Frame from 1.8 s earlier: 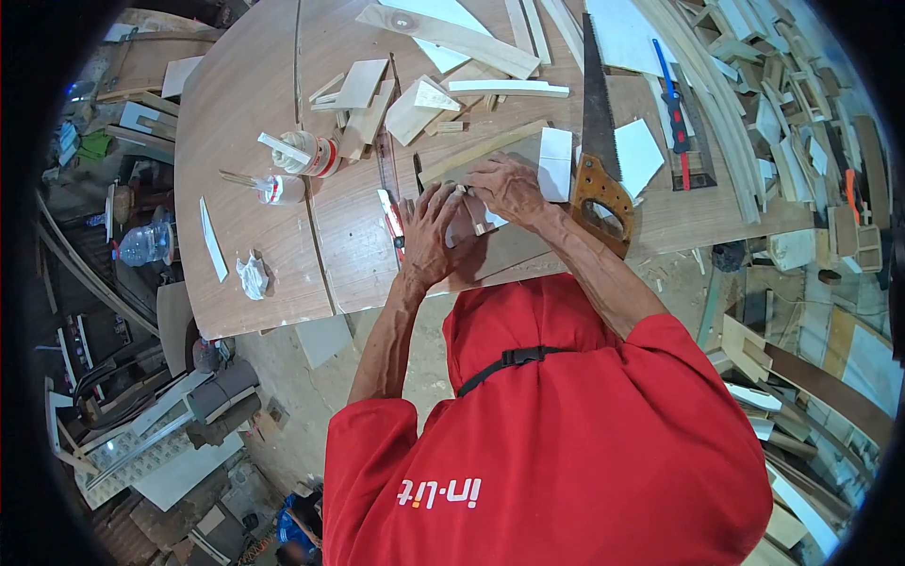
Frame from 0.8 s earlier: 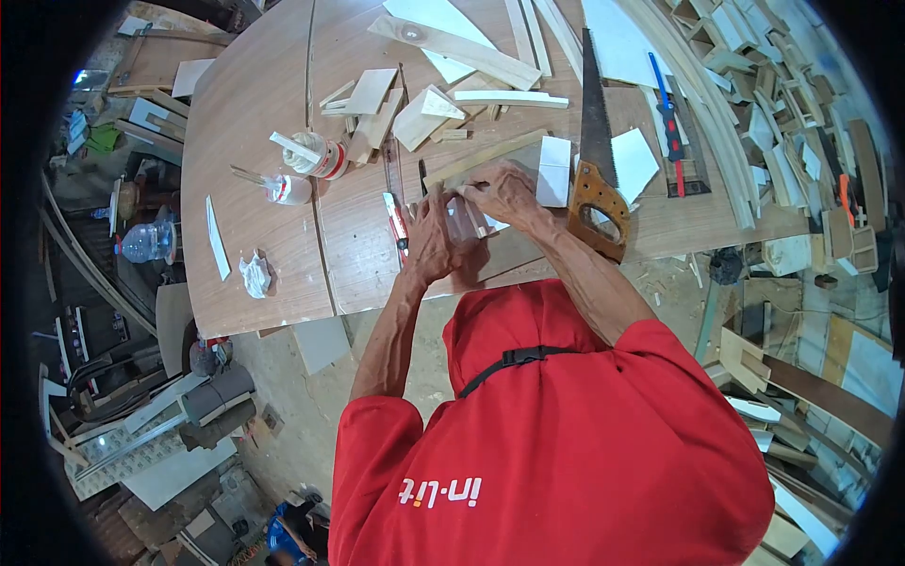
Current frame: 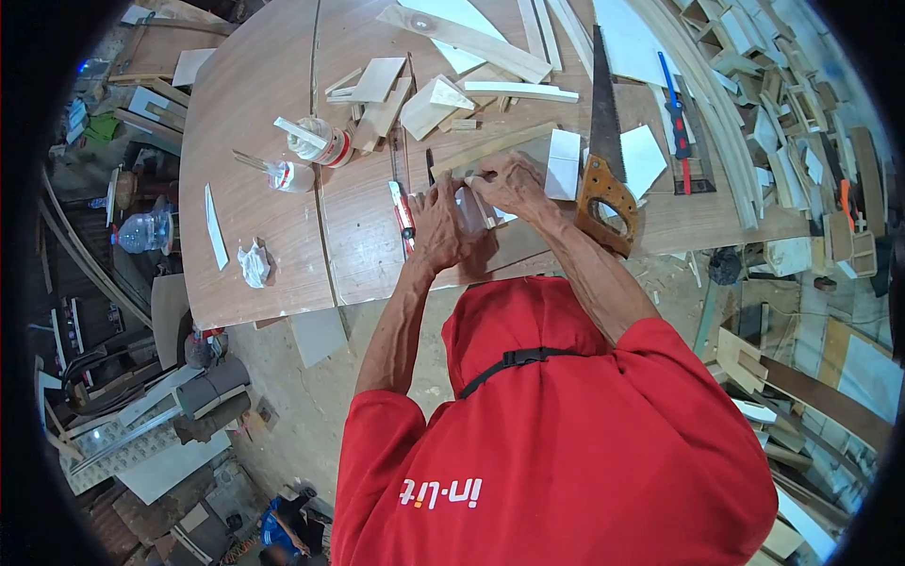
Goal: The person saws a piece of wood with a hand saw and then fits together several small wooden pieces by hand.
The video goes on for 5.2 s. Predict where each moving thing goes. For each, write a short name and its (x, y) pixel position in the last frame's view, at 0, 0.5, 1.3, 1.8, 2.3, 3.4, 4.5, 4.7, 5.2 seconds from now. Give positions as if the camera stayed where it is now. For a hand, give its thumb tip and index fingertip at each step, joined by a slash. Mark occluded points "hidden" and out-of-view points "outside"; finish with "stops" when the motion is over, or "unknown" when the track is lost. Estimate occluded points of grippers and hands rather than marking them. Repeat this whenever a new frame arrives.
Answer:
left hand: (473, 238)/(454, 174) (487, 236)/(451, 170) (494, 233)/(455, 178) (491, 235)/(462, 180) (493, 232)/(460, 180) (491, 236)/(453, 165) (462, 255)/(428, 183) (462, 252)/(429, 182) (462, 247)/(454, 216)
right hand: (473, 182)/(481, 178) (474, 183)/(482, 177) (474, 180)/(482, 178) (477, 183)/(482, 179) (486, 208)/(479, 168) (517, 209)/(512, 192) (522, 215)/(512, 193) stops

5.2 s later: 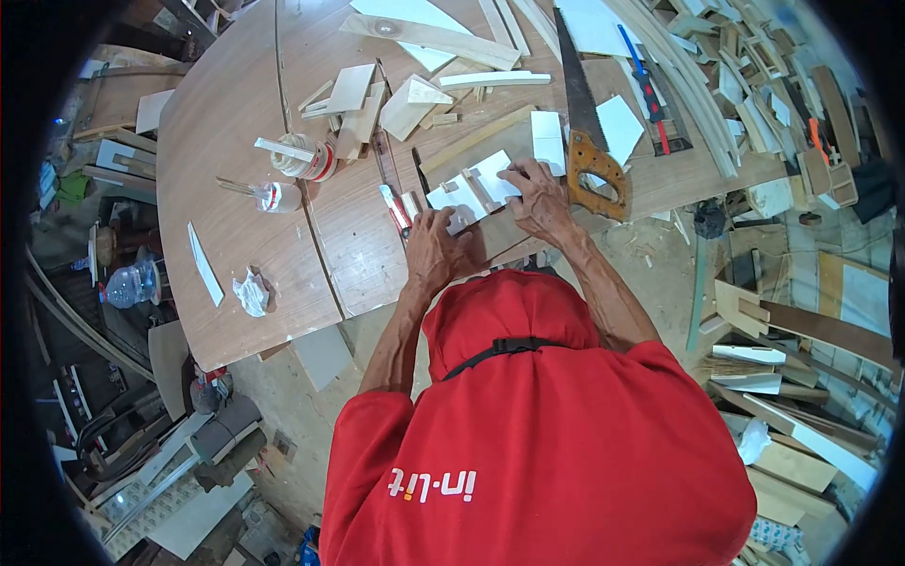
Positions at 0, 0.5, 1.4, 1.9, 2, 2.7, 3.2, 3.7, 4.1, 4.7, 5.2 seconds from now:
left hand: (463, 238)/(450, 208) (470, 231)/(460, 215) (449, 236)/(423, 204) (449, 221)/(415, 192) (447, 219)/(418, 192) (438, 225)/(421, 188) (438, 213)/(411, 172) (452, 236)/(433, 183) (456, 226)/(436, 177) (451, 218)/(427, 172) (458, 218)/(427, 169)
right hand: (518, 200)/(504, 177) (518, 201)/(504, 176) (518, 200)/(504, 176) (515, 200)/(504, 176) (514, 198)/(504, 176) (494, 169)/(495, 158) (475, 246)/(479, 230) (552, 444)/(547, 397) outside (570, 275)/(581, 299) (527, 173)/(524, 175)

